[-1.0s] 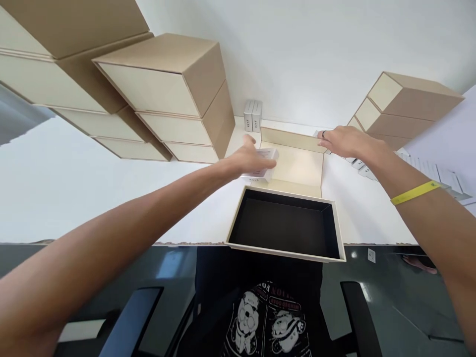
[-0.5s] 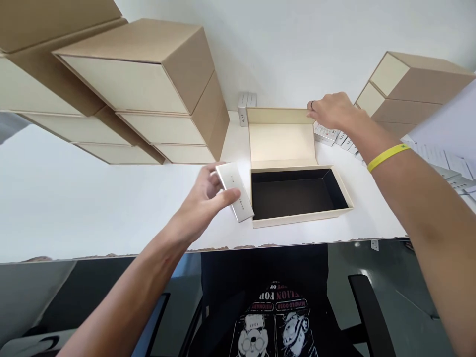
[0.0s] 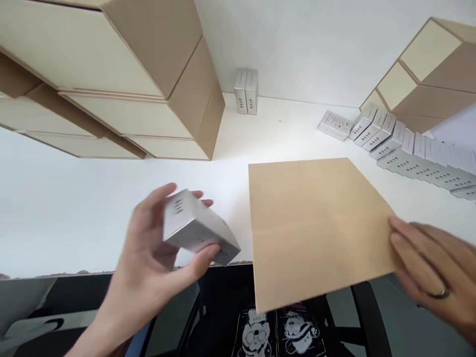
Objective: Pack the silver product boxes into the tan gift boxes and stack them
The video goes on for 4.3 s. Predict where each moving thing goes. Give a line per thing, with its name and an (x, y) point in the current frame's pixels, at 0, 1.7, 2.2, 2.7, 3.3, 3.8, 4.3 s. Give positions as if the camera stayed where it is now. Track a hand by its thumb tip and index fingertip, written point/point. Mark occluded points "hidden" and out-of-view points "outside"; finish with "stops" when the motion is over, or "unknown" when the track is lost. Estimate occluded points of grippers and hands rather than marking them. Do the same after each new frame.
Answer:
tan gift box with hinged lid: (316, 228) (295, 199) stops
silver product box: (199, 228) (171, 217) stops
silver product box: (335, 125) (335, 125) (322, 126) (350, 109) (354, 114) (306, 114) hidden
row of silver product boxes: (416, 154) (408, 154) (408, 158) (407, 159) (410, 156) (374, 164) (332, 138)
left hand: (213, 242)/(185, 187) (310, 137)/(300, 126) (324, 136)/(320, 115) (357, 104)/(352, 108) (371, 130)/(365, 98) (314, 142)/(308, 106) (282, 148)/(286, 97)
right hand: (389, 252)/(374, 246) outside outside outside outside (447, 182)/(455, 167) (371, 154)/(388, 125)

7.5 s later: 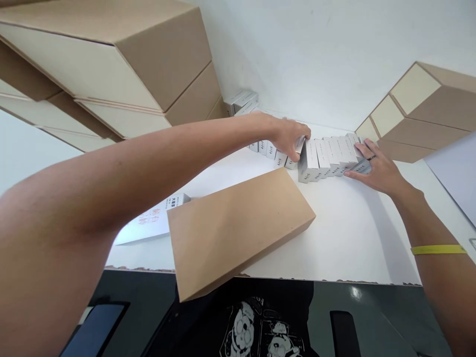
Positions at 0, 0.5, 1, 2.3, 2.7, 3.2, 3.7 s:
row of silver product boxes: (312, 156) (309, 150) (308, 152) (306, 150) (306, 150) (308, 137) (305, 124)
left hand: (298, 164)/(307, 140) (308, 168)/(316, 144) (287, 161)/(298, 133) (274, 141)/(257, 120) (276, 154)/(275, 117) (285, 141)/(278, 110) (291, 131)/(280, 104)
right hand: (343, 171)/(356, 143) (343, 170)/(356, 143) (342, 170)/(355, 144) (347, 164)/(355, 144) (339, 164)/(351, 140) (340, 150)/(352, 129) (338, 137)/(350, 120)

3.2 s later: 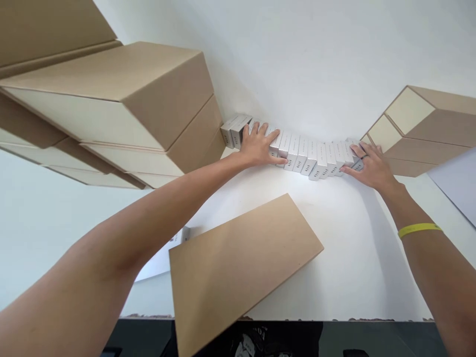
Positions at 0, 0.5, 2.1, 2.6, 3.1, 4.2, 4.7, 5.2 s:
row of silver product boxes: (309, 157) (306, 144) (304, 141) (305, 142) (307, 142) (306, 142) (304, 141) (302, 140)
left hand: (287, 162)/(278, 132) (292, 152)/(280, 126) (255, 118)/(239, 116) (255, 129)/(246, 125) (256, 132)/(244, 127) (258, 137)/(254, 139) unknown
right hand: (342, 168)/(352, 146) (339, 155)/(350, 138) (337, 148)/(363, 144) unknown

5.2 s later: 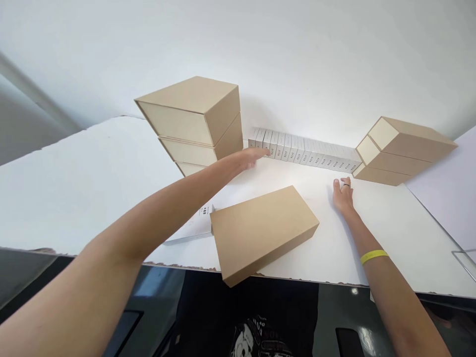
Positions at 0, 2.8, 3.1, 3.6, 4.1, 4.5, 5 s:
tan gift box with hinged lid: (263, 233) (298, 216) (306, 219) (305, 218) (303, 218) stops
silver product box: (193, 224) (237, 223) (288, 224) (288, 231) (278, 228) stops
left hand: (273, 154)/(266, 151) (235, 247)/(231, 213) (283, 257)/(280, 218) (292, 262)/(300, 227) unknown
right hand: (332, 181)/(339, 177) (322, 249)/(317, 238) (324, 253)/(318, 243) (323, 252)/(317, 244) (323, 250)/(317, 243) stops

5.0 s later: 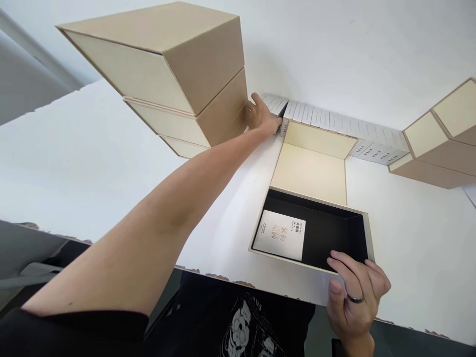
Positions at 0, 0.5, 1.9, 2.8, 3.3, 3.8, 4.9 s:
tan gift box with hinged lid: (312, 226) (313, 224) (298, 237) stops
silver product box: (280, 235) (280, 235) hidden (277, 217) (304, 242) (299, 274) (303, 268)
silver product box: (266, 104) (266, 91) (284, 237) (340, 232) (357, 236) (380, 241) (383, 255)
silver product box: (275, 106) (280, 94) (323, 243) (381, 245) (401, 250) (428, 257) (437, 273)
left hand: (294, 110)/(258, 99) (281, 107)/(253, 80) (273, 290)/(296, 225) (295, 296)/(311, 245) (294, 274)/(293, 233) (278, 319)/(288, 262) (278, 291)/(316, 235)
right hand: (338, 277)/(329, 264) (336, 269)/(329, 263) (331, 266)/(330, 210) (357, 268)/(380, 210) unknown

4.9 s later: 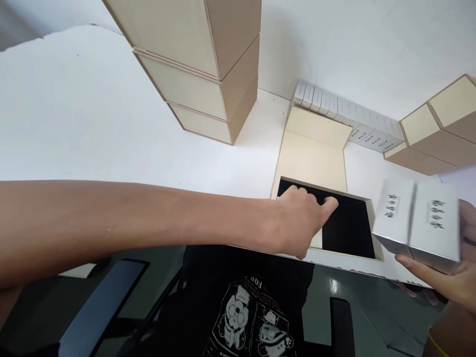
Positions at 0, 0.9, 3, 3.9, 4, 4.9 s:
silver product box: (315, 236) (305, 224) hidden (280, 201) (282, 203) (299, 226)
silver product box: (394, 213) (340, 228) (351, 249) (350, 234) (347, 246) hidden
silver product box: (435, 223) (348, 217) hidden hidden outside (337, 233)
left hand: (296, 253)/(326, 208) (294, 250)/(311, 209) (354, 279)/(336, 224) (345, 255)/(333, 231) (359, 249)/(332, 229) (289, 247)/(305, 213)
right hand: (389, 249)/(427, 193) (347, 244)/(346, 202) unknown

